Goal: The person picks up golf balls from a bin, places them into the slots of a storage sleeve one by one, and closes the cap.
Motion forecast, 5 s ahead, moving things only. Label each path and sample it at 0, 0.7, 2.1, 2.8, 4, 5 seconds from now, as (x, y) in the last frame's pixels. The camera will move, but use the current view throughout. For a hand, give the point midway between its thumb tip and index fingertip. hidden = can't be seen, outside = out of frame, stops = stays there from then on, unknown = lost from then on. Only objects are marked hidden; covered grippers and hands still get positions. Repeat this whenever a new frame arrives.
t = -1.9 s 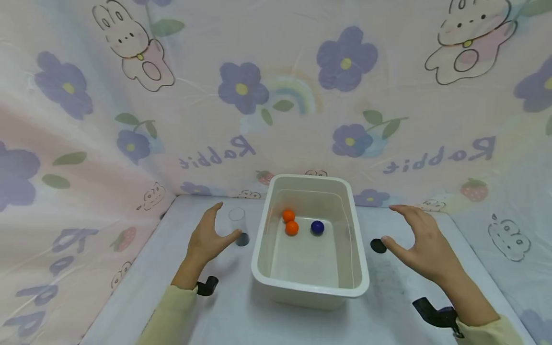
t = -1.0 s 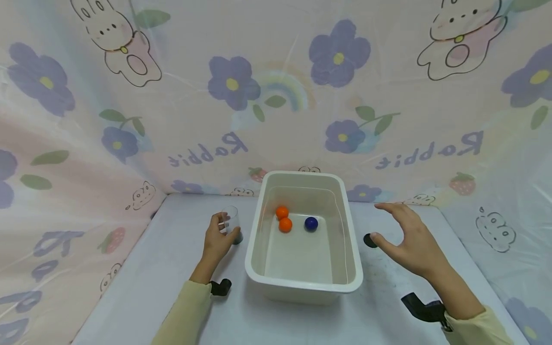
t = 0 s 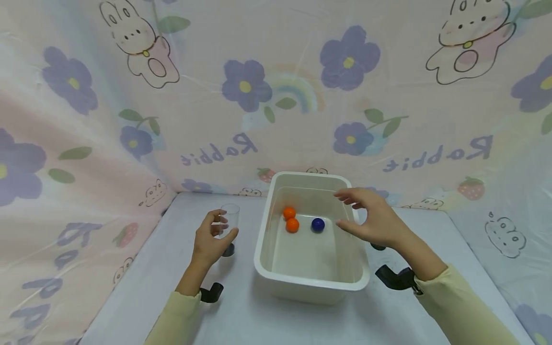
orange golf ball: (292, 225) (292, 225) (292, 225) (292, 225) (290, 225) (295, 208)
right hand: (340, 210) (303, 212) (291, 222) (293, 225) (291, 225) (296, 211)

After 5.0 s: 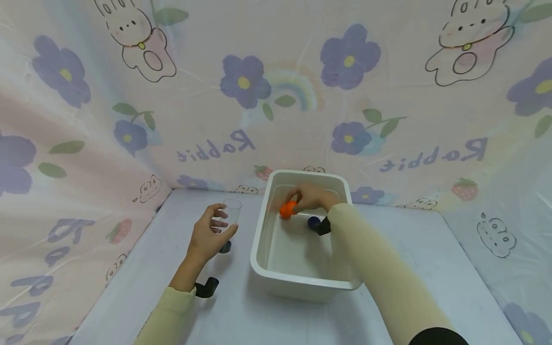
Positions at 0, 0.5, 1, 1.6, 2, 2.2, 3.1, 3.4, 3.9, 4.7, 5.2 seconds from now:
clear plastic storage sleeve: (229, 225) (230, 224) (236, 222) (240, 226) (242, 227) (242, 226) (246, 230) stops
orange golf ball: (292, 207) (295, 200) (293, 198) (274, 206) (267, 210) (266, 211) (267, 219) (268, 218) (269, 218) (268, 219) (252, 225)
left hand: (234, 218) (237, 217) (245, 217) (249, 220) (252, 222) (252, 222) (255, 226) stops
right hand: (293, 210) (295, 201) (293, 200) (274, 207) (268, 211) (268, 212) (269, 218) (270, 219) (270, 218) (273, 219) (281, 215)

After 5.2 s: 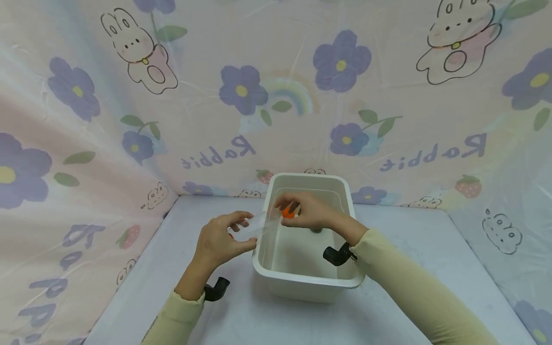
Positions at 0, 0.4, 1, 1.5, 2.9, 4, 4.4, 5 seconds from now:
clear plastic storage sleeve: (246, 232) (242, 232) (237, 231) stops
orange golf ball: (252, 226) (241, 230) (222, 238) hidden hidden (217, 239) stops
blue golf ball: (316, 228) (316, 228) (316, 228) (316, 228) (307, 221) (302, 216) (297, 212) (297, 206)
left hand: (257, 230) (254, 229) (248, 229) stops
right hand: (280, 216) (289, 217) (297, 217) (301, 219) (312, 229) (308, 223) (301, 220) (297, 210)

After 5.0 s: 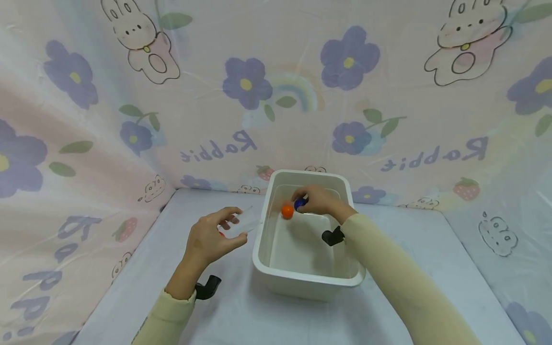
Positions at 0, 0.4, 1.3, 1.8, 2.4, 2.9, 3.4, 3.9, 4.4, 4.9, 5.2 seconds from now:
clear plastic storage sleeve: (236, 226) (238, 224) (242, 224) (244, 225) (247, 226) (247, 228) (248, 229) stops
orange golf ball: (221, 234) (223, 233) (227, 231) (228, 232) (232, 234) (233, 235) (234, 236) (235, 235) (236, 235) hidden hidden
blue golf ball: (300, 204) (301, 201) (289, 203) (281, 206) (274, 213) (273, 217) (273, 218) (272, 219) (273, 218) (258, 227) (248, 233)
left hand: (245, 226) (248, 224) (252, 224) (253, 226) (257, 226) (257, 228) stops
right hand: (298, 208) (298, 203) (285, 206) (278, 208) (272, 215) (272, 217) (272, 220) (273, 219) (274, 218) (278, 215) (283, 209)

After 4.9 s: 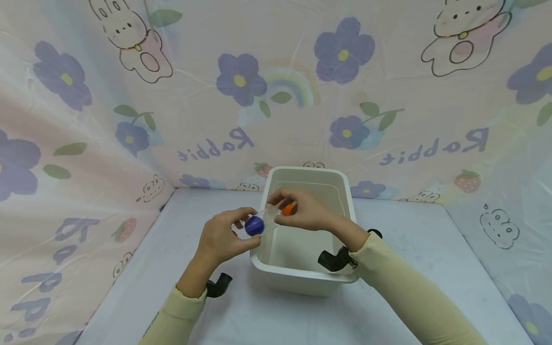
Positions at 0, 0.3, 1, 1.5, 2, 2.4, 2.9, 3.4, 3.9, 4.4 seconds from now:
clear plastic storage sleeve: (249, 228) (248, 230) (245, 229) (241, 228) (239, 228) (237, 227) stops
blue golf ball: (254, 225) (244, 231) (242, 230) (238, 230) (237, 230) (234, 229) (231, 227) stops
left hand: (260, 227) (258, 228) (256, 228) (252, 226) (251, 226) (248, 226) (245, 224) stops
right hand: (274, 212) (280, 207) (284, 200) (286, 201) (288, 204) (286, 208) (284, 209) (281, 211) (284, 211) (287, 203)

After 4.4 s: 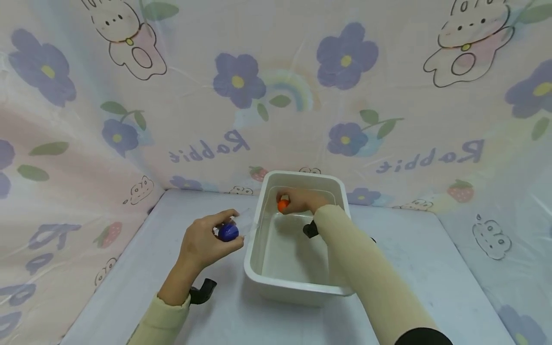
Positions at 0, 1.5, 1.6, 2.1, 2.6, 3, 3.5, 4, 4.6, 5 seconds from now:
clear plastic storage sleeve: (230, 231) (236, 231) (236, 231) (238, 231) (240, 231) (243, 231) (246, 231) (249, 232) stops
blue golf ball: (228, 232) (233, 232) (234, 232) (236, 232) (237, 233) (240, 232) (242, 233) stops
orange golf ball: (283, 205) (291, 194) (291, 194) (290, 196) (291, 200) (286, 205) (279, 213) (275, 217) (274, 222) (269, 224)
left hand: (241, 228) (246, 230) (247, 229) (249, 229) (250, 229) (253, 228) (256, 229) (259, 229) stops
right hand: (283, 208) (290, 195) (290, 195) (290, 192) (292, 201) (288, 206) (281, 215) (277, 219) (275, 223) (275, 223)

